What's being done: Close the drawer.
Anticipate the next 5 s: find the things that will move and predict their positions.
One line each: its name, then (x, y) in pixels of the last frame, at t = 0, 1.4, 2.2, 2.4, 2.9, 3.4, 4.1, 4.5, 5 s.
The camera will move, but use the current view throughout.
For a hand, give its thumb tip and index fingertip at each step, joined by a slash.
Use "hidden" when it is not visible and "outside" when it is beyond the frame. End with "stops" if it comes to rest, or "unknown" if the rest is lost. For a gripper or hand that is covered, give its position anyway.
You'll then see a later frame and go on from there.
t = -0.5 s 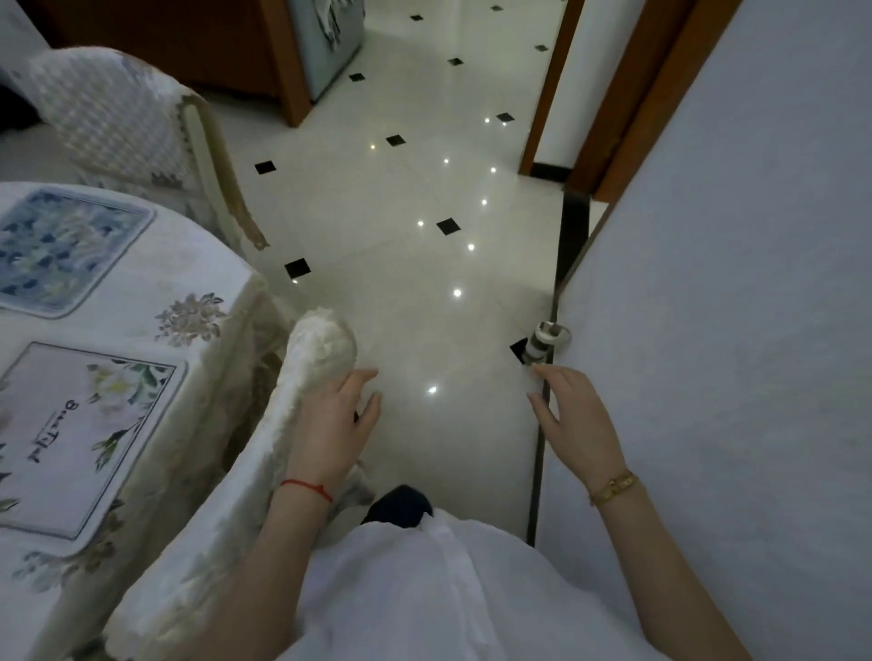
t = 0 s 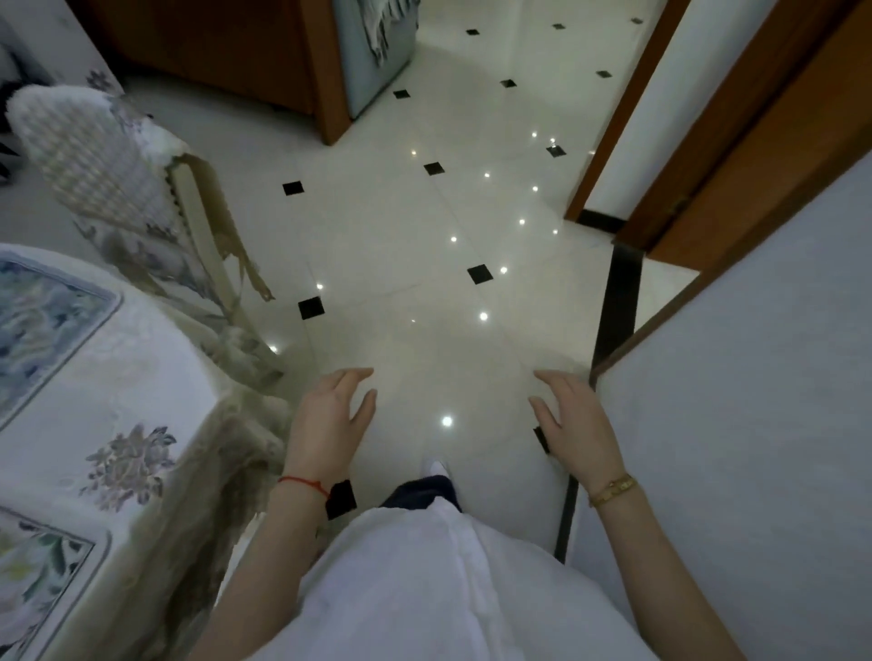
left hand: (369, 395)/(367, 373) (165, 61)/(156, 61) outside outside outside outside outside outside outside
right hand: (536, 400)/(537, 376) (252, 38)/(246, 35) outside outside outside outside outside outside outside

